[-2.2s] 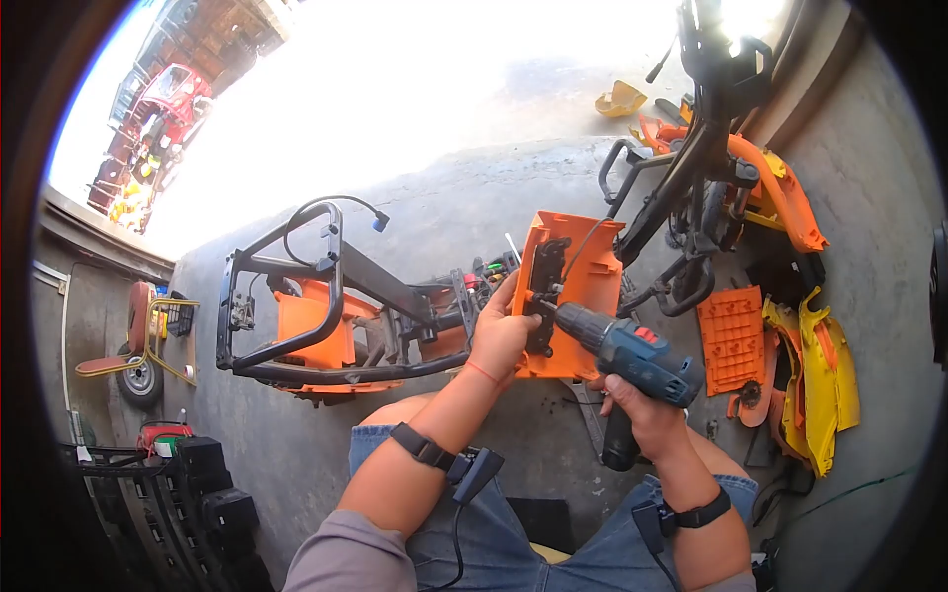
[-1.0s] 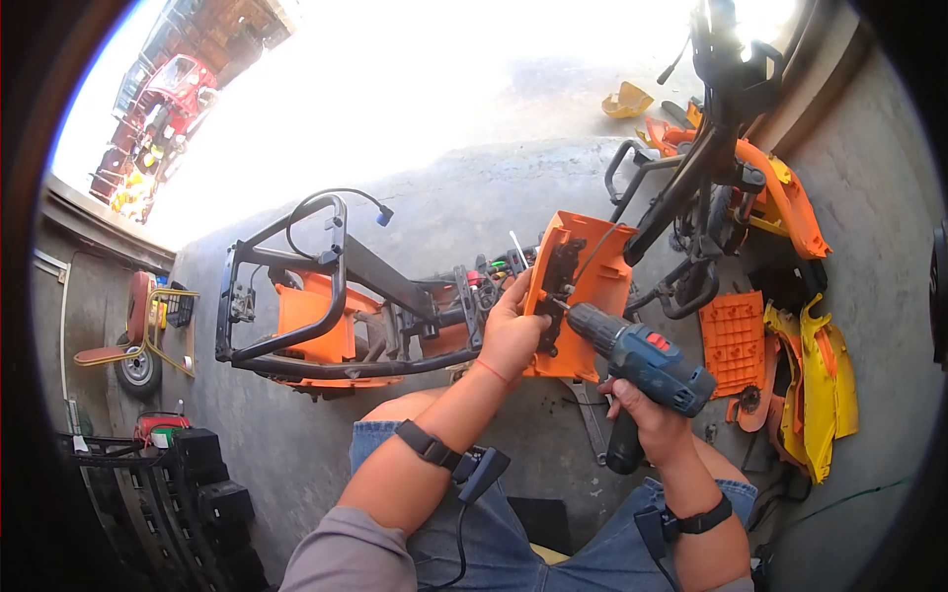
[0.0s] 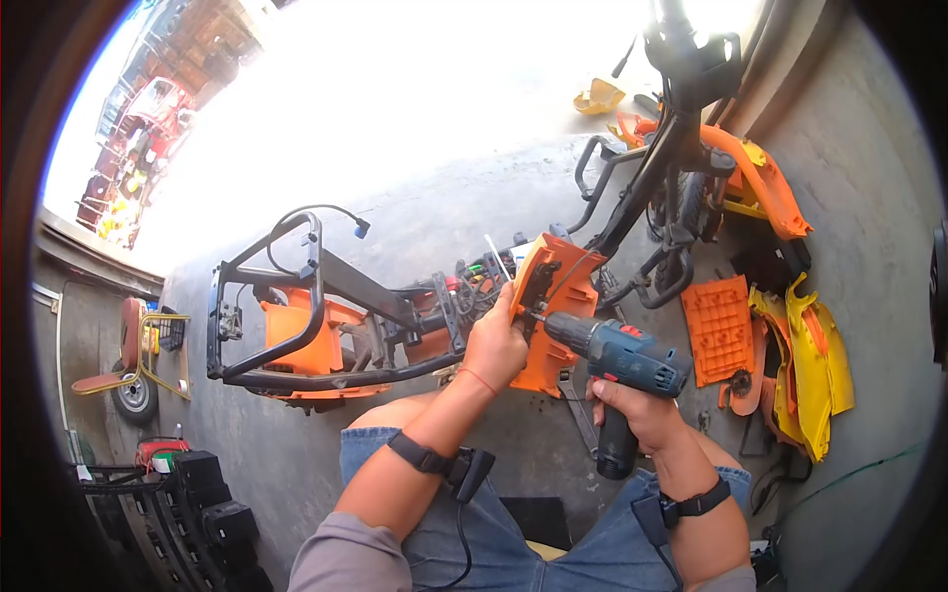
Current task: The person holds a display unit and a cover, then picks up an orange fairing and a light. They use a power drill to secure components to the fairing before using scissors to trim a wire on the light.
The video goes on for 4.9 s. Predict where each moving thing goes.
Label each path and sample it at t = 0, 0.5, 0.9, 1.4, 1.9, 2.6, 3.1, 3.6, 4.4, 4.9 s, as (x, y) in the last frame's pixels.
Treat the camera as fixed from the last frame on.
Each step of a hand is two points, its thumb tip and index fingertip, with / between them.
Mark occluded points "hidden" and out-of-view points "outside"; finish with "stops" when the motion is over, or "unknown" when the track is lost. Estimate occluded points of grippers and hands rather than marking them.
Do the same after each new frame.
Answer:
oblong tail light with black housing: (535, 296) (545, 309) (539, 308) (528, 297) (530, 303) (529, 305) (528, 311) (531, 315) (529, 301) (531, 301)
right hand: (597, 386)/(596, 372) (604, 389)/(604, 370) (599, 387)/(600, 379) (598, 384)/(604, 341) (592, 390)/(590, 376) (598, 386)/(597, 373) (601, 386)/(598, 373) (615, 387)/(608, 365) (623, 402)/(612, 382) (616, 408)/(605, 386)

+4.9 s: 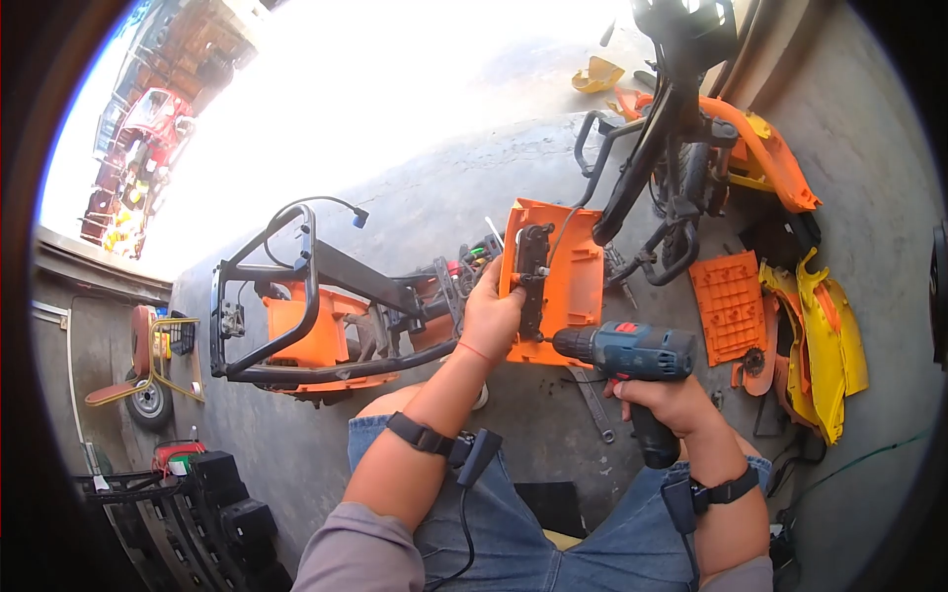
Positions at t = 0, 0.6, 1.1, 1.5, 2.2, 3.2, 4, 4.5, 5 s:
orange plastic fairing with oblong cutout: (552, 283) (553, 292) (554, 295) (554, 295) (542, 289) (542, 278) (546, 307) (541, 300) (553, 296)
blue cordless drill: (634, 354) (616, 374) (620, 374) (627, 374) (700, 325) (564, 428) stops
oblong tail light with black housing: (530, 281) (537, 288) (541, 291) (542, 294) (527, 287) (530, 275) (555, 309) (562, 302) (572, 299)
left hand: (523, 289)/(520, 255) (525, 298)/(521, 259) (525, 296)/(522, 262) (521, 295)/(520, 268) (506, 285)/(508, 262) (512, 277)/(513, 248) (531, 309)/(532, 269) (519, 302)/(514, 266) (532, 299)/(528, 260)
right hand: (621, 390)/(609, 368) (609, 408)/(601, 352) (611, 407)/(603, 353) (619, 409)/(612, 354) (678, 347)/(675, 333) (575, 422)/(585, 408) (582, 316)/(593, 312) (628, 347)/(625, 351) (635, 343)/(632, 345)

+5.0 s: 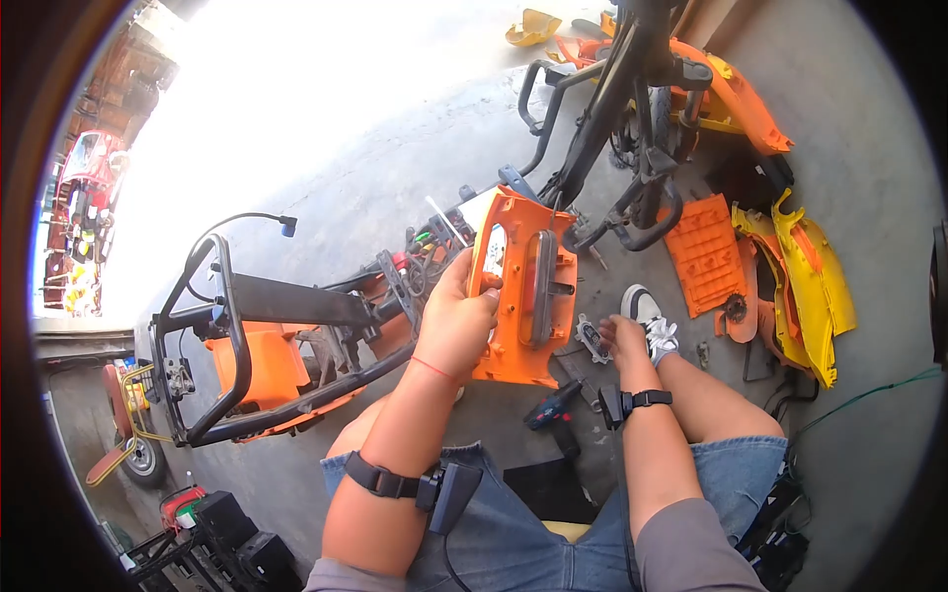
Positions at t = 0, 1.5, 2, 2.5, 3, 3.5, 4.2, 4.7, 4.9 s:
orange plastic fairing with oblong cutout: (520, 287) (394, 258) (400, 269) (395, 255) stops
oblong tail light with black housing: (544, 287) (683, 204) (666, 234) (604, 239) (567, 238) (586, 274) (596, 278) (575, 291) (563, 297)
left hand: (496, 296)/(483, 248) (365, 291)/(356, 287) (435, 350)/(423, 324) (535, 263)/(534, 254) (556, 239)/(582, 219) (537, 239)/(612, 264) (549, 241)/(616, 267) (564, 251)/(592, 290) (565, 263)/(578, 303)
right hand: (613, 311)/(610, 313) (704, 232)/(701, 198) (683, 259)/(685, 222) (621, 277)/(641, 219) (622, 264)/(641, 214) (631, 258)/(648, 218) (645, 265)/(645, 271) (613, 276)/(616, 280) (599, 286)/(603, 288)

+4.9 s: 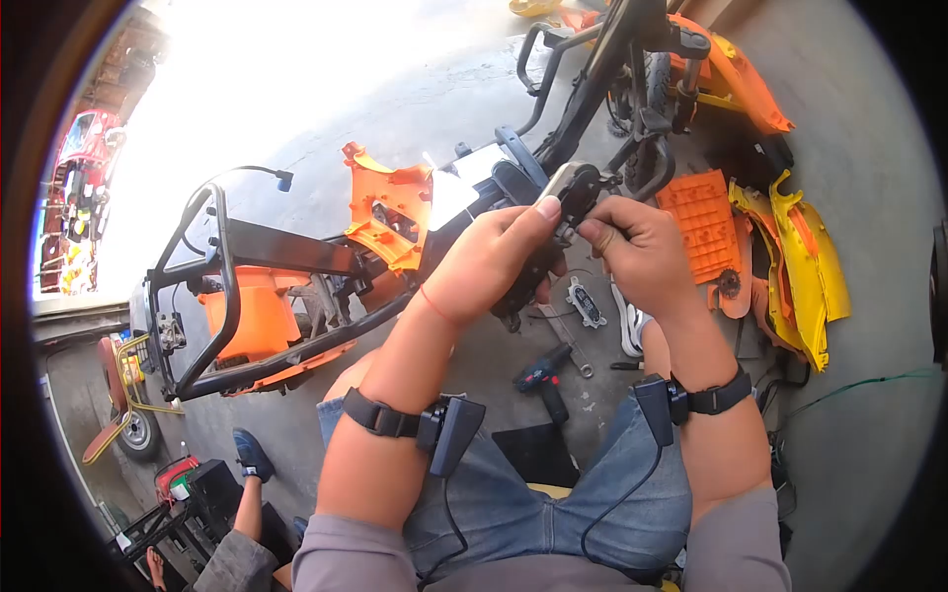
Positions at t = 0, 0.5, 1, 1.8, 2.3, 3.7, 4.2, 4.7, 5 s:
oblong tail light with black housing: (550, 237) (525, 204) (499, 221) (519, 286) hidden (510, 408) (501, 415) (500, 419) (538, 467)
left hand: (550, 197)/(565, 244) (520, 190)/(537, 242) (496, 172)/(522, 215) (527, 259)/(512, 281) (483, 322)/(512, 280) (538, 434)/(499, 407) (525, 446)/(487, 405) (507, 447)/(514, 419) (489, 467)/(572, 441)
right hand: (586, 229)/(591, 232) (565, 209)/(566, 221) (806, 183)/(799, 166) (627, 502)/(628, 500) (577, 537)/(575, 537) (609, 474)/(619, 467) (649, 492)/(656, 488) (707, 513)/(706, 512) (782, 527)/(780, 495)

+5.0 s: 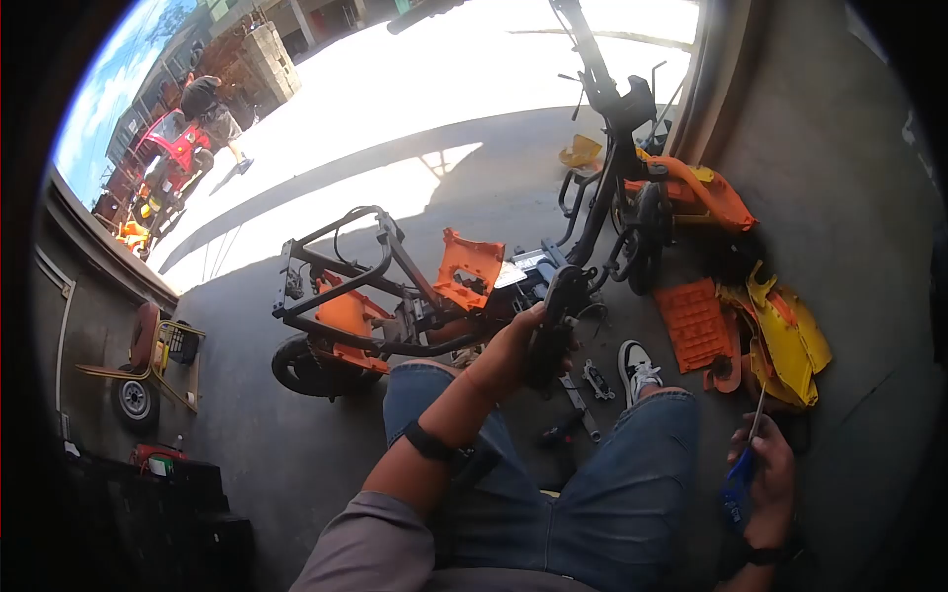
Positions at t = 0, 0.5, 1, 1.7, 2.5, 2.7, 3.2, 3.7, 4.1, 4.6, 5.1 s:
oblong tail light with black housing: (555, 326) (530, 325) (534, 329) (524, 324) (534, 330) (535, 328) (544, 328) (549, 327) (550, 326) (557, 331) (558, 340)
blue-handled scissors: (747, 456) (582, 392) (574, 394) (558, 393) (554, 409) (558, 414) (583, 402) (591, 392) (597, 389) (611, 384) (607, 386)
left hand: (534, 304)/(573, 323) (519, 318)/(546, 325) (522, 325)/(548, 323) (516, 315)/(542, 312) (518, 309)/(554, 318) (521, 313)/(555, 317) (537, 329)/(561, 321) (540, 339)/(568, 319) (544, 341)/(566, 316) (558, 364)/(559, 320) (563, 378)/(560, 332)
right hand: (758, 439)/(748, 421) (586, 402)/(573, 378) (570, 407)/(577, 386) (562, 417)/(561, 385) (573, 442)/(545, 403) (569, 443)/(542, 407) (600, 432)/(569, 403) (620, 419)/(574, 392) (631, 410)/(580, 390) (648, 395)/(592, 390) (619, 414)/(599, 393)

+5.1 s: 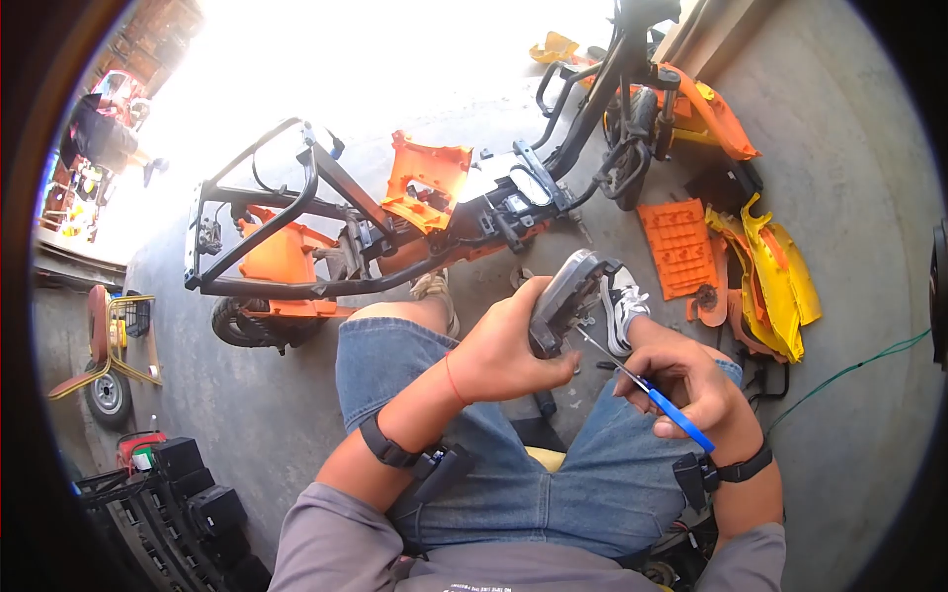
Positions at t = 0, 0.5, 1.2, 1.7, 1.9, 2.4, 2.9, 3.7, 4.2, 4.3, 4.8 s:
oblong tail light with black housing: (566, 302) (577, 326) (555, 281) (516, 234) (499, 228) (519, 160) (574, 162) (567, 166) (561, 186) (559, 191) (562, 165)
blue-handled scissors: (643, 383) (616, 381) (642, 340) (591, 284) (577, 262) (622, 204) (664, 203) (660, 193) (646, 217) (645, 225) (653, 190)
left hand: (575, 359)/(568, 287) (555, 376)/(570, 331) (573, 288)/(579, 276) (530, 238)/(538, 231) (509, 219)/(529, 231) (554, 168)/(562, 170) (609, 196)/(583, 168) (592, 193)/(573, 156) (568, 212)/(573, 182) (565, 210)/(575, 190) (578, 199)/(566, 161)
right hand: (664, 432)/(628, 386) (672, 423)/(666, 401) (678, 361)/(622, 338) (661, 292)/(571, 274) (654, 264)/(573, 260) (662, 233)/(608, 190) (650, 183)/(638, 182) (638, 182)/(632, 175) (629, 199)/(624, 191) (630, 207)/(623, 198) (627, 181)/(617, 180)

